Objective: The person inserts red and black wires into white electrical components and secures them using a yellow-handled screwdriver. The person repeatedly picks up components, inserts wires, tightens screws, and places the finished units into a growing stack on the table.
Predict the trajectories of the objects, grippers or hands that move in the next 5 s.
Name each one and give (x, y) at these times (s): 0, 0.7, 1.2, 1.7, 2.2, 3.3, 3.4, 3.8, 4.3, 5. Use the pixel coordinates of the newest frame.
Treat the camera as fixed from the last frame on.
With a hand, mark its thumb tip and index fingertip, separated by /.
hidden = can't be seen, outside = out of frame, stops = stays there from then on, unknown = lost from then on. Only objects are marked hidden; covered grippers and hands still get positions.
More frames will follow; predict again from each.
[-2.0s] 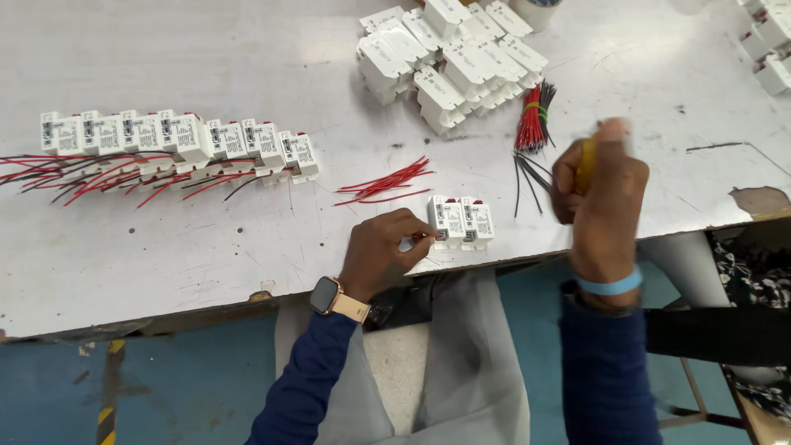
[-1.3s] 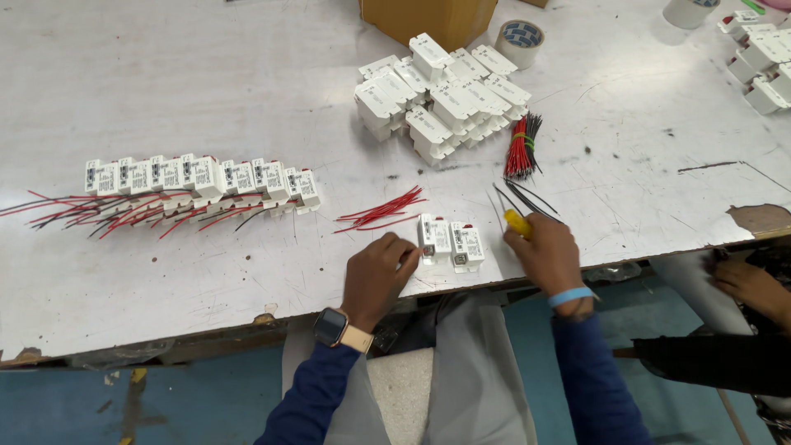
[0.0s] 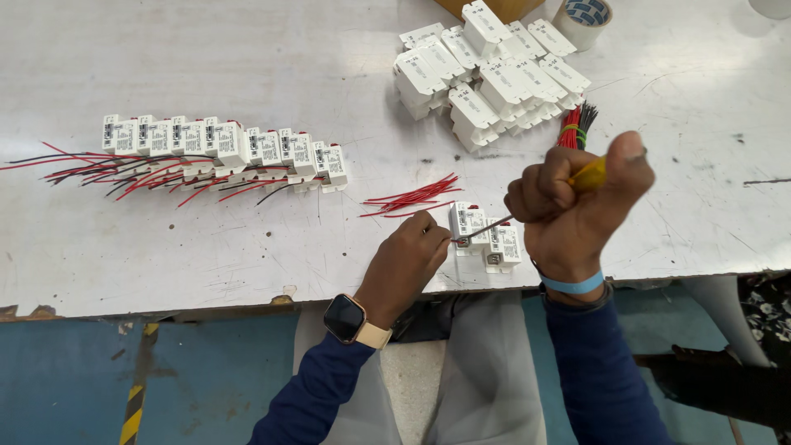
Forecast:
yellow-handled screwdriver: (556, 188) (526, 197) (606, 259) (537, 299) (619, 274) (560, 254) (559, 256) (547, 265) (607, 276) (586, 265)
white electrical component: (501, 245) (501, 245) (501, 245) (495, 262) (468, 259) stops
short black wire: (447, 241) (448, 240) hidden hidden hidden (382, 250) stops
short red wire: hidden hidden (441, 194) (450, 275) (443, 291) (445, 283) (445, 283) (447, 282) (420, 294) (329, 336)
left hand: (447, 246)/(445, 240) (451, 245)/(447, 240) (434, 211)/(428, 209) (442, 282)/(440, 272) (453, 286)/(445, 285) (453, 280)/(445, 281) (453, 280)/(444, 281) (457, 282)/(448, 282) (461, 282)/(449, 277) (500, 400)/(531, 381)
right hand: (647, 147)/(572, 209) (598, 147)/(547, 201) (585, 238)/(583, 265) (494, 275)/(514, 253) (692, 253)/(618, 287) (635, 230)/(572, 274) (635, 233)/(571, 274) (621, 252)/(567, 280) (655, 252)/(602, 282) (548, 245)/(566, 249)

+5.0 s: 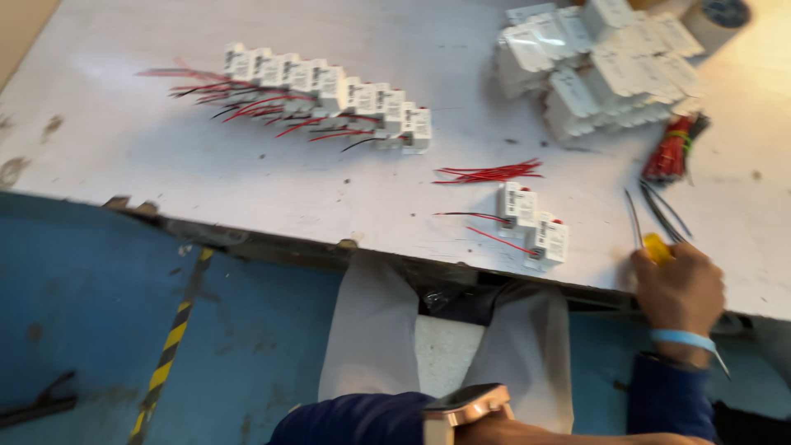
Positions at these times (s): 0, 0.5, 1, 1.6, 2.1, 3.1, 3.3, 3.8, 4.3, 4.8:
yellow-handled screwdriver: (674, 278) (601, 298) (684, 221) (652, 215) (631, 224) (628, 249) (625, 247) stops
white electrical component: (517, 205) (517, 205) (517, 205) (517, 205) (517, 205) (519, 221) (502, 215) hidden hidden hidden
white electrical component: (549, 240) (549, 240) (549, 240) (549, 240) (549, 240) (546, 233) (529, 238) (392, 86) stops
short black wire: (470, 214) (470, 214) (470, 214) (470, 214) (470, 214) (466, 211) (441, 219) hidden hidden hidden
short red wire: (476, 215) (476, 215) (476, 215) (476, 215) (476, 215) (470, 212) (451, 221) hidden hidden hidden
short red wire: (499, 241) (499, 241) hidden hidden hidden (484, 232) hidden hidden hidden hidden
short black wire: (634, 220) (563, 258) (516, 244) (513, 248) (510, 248) hidden hidden hidden hidden hidden
left hand: (615, 345)/(641, 341) (580, 224)/(597, 219) (528, 247)/(523, 243) (524, 248)/(517, 246) (522, 248)/(515, 248) (560, 270)/(561, 221) (537, 267)/(536, 228) (399, 91)/(377, 65) (408, 100)/(376, 79) (409, 97)/(384, 72)
right hand: (634, 250)/(653, 258) (569, 279)/(562, 274) outside/(695, 248) (766, 175)/(659, 234) (732, 188)/(641, 240) (654, 199)/(622, 215) (645, 200)/(613, 217) (639, 200)/(607, 216) stops

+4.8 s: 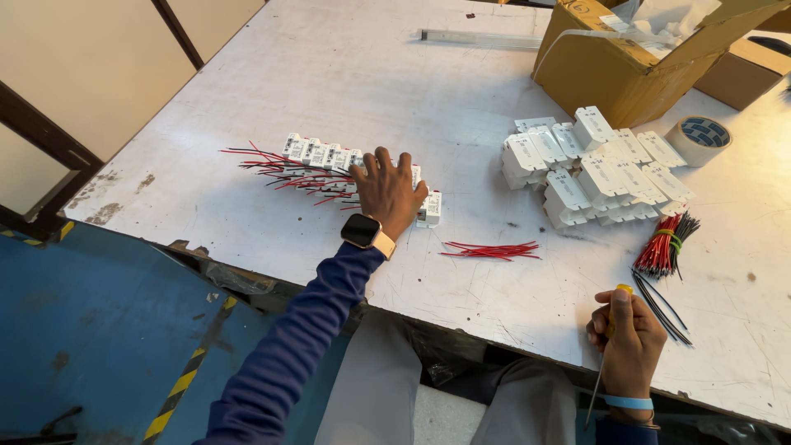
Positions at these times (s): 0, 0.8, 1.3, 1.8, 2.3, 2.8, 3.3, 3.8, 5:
yellow-handled screwdriver: (612, 334) (613, 339) (599, 316) (597, 308) (580, 298) (618, 310) (637, 276) (609, 270) (726, 360)
short red wire: hidden hidden hidden (514, 249) (539, 302) (531, 292) (509, 298) (507, 299) (516, 312)
left hand: (422, 184)/(403, 163) (566, 211)/(568, 203) (526, 305)/(528, 297) (503, 253)/(499, 249) (537, 306)/(533, 300) (522, 298)/(518, 294) (508, 303)/(503, 301) (517, 304)/(508, 299) (519, 310)/(528, 288)
right hand: (623, 288)/(597, 300) (620, 293)/(596, 304) (559, 299)/(578, 295) (568, 292)/(575, 290) (550, 286)/(560, 280) (623, 267)/(603, 268) (728, 234)/(658, 292) (671, 224)/(626, 276) (678, 318)/(695, 312)

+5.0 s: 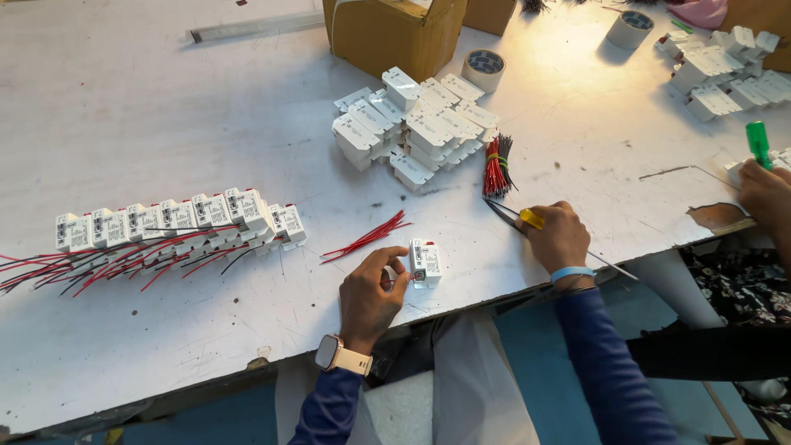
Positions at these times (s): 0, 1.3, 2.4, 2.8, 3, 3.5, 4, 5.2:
yellow-handled screwdriver: (559, 234) (500, 224) (465, 215) (464, 219) (460, 223) (475, 227) (522, 249) (500, 253)
short black wire: (504, 216) (400, 274) (407, 273) (408, 274) (408, 273) (411, 275) hidden hidden
left hand: (408, 276)/(406, 253) (402, 277)/(401, 268) (407, 275)/(400, 273) (408, 276)/(401, 274) (409, 274)/(403, 274) (412, 279)/(409, 275) (446, 281)/(433, 258) (417, 190)/(412, 175)
right hand: (520, 218)/(529, 208) (573, 167)/(519, 231) (511, 159)/(485, 220) (507, 158)/(482, 220) (496, 170)/(476, 229) (522, 175)/(490, 229) (467, 221)/(496, 242) (450, 234)/(477, 249)

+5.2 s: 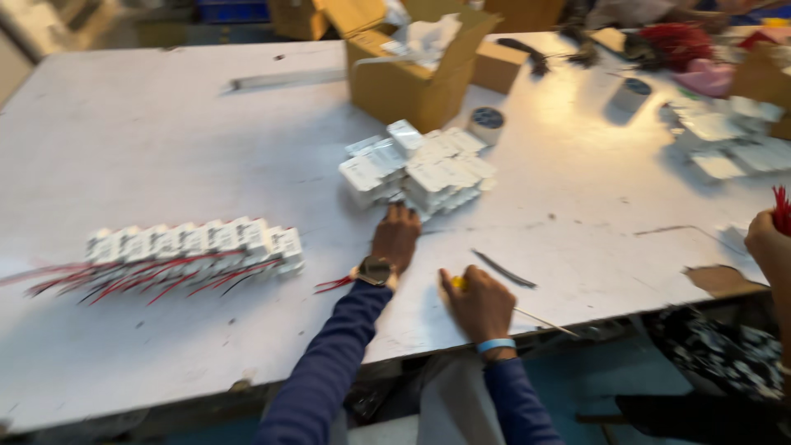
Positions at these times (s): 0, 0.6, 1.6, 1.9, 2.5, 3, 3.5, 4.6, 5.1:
yellow-handled screwdriver: (488, 297) (483, 298) (475, 296) (471, 293) (471, 295) (467, 246) (430, 248) (420, 245) (528, 287)
white electrical component: hidden (399, 291) (424, 290) stops
short red wire: hidden hidden (375, 267) (387, 291) (354, 295) (345, 293) (341, 292) (345, 295) (364, 307)
left hand: (414, 230)/(411, 216) (377, 283)/(386, 288) (379, 278)/(375, 272) (401, 304)/(398, 298) (378, 284)/(377, 281) (393, 298)/(390, 295) (392, 297)/(388, 295) (398, 300)/(397, 293) (406, 313)/(402, 308)
right hand: (441, 274)/(467, 290) (430, 297)/(446, 295) (447, 305)/(431, 278) (450, 308)/(428, 280) (441, 299)/(424, 274) (498, 199)/(487, 252) (446, 200)/(449, 246) (427, 194)/(436, 237) (476, 264)/(500, 262)

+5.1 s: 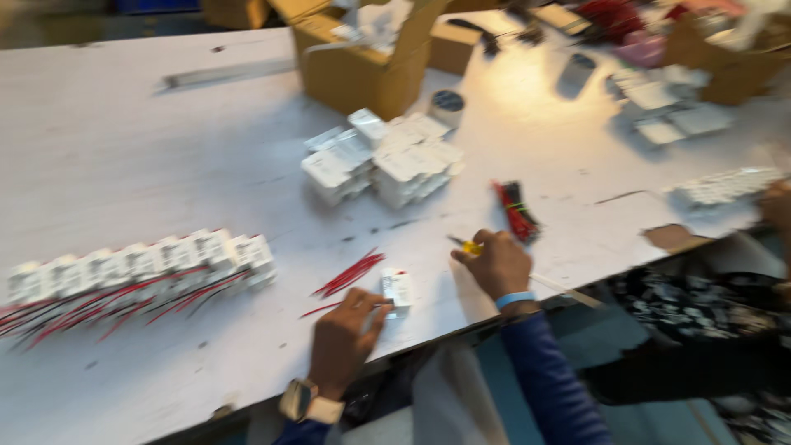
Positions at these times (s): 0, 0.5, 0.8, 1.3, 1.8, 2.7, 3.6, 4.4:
yellow-handled screwdriver: (503, 265) (498, 261) (501, 265) (407, 324) (453, 252) (437, 239) (426, 238) (469, 273)
short red wire: (331, 307) (331, 307) (331, 307) (331, 307) (331, 307) (331, 307) (331, 307) (357, 311)
short black wire: (459, 241) (454, 241) (458, 243) (326, 294) (373, 295) (372, 300) (380, 300) (342, 304)
left hand: (387, 308)/(382, 304) (389, 311)/(383, 303) (394, 313)/(390, 298) (316, 281)/(321, 269) (373, 301)/(369, 297) (379, 303)/(373, 301) (389, 299)/(382, 299) (424, 299)/(419, 280)
right hand: (450, 248)/(474, 243) (467, 255)/(478, 246) (463, 254)/(470, 243) (368, 326)/(372, 311) (482, 212)/(459, 261) (467, 186)/(458, 237) (445, 188)/(445, 235) (430, 245)/(448, 261)

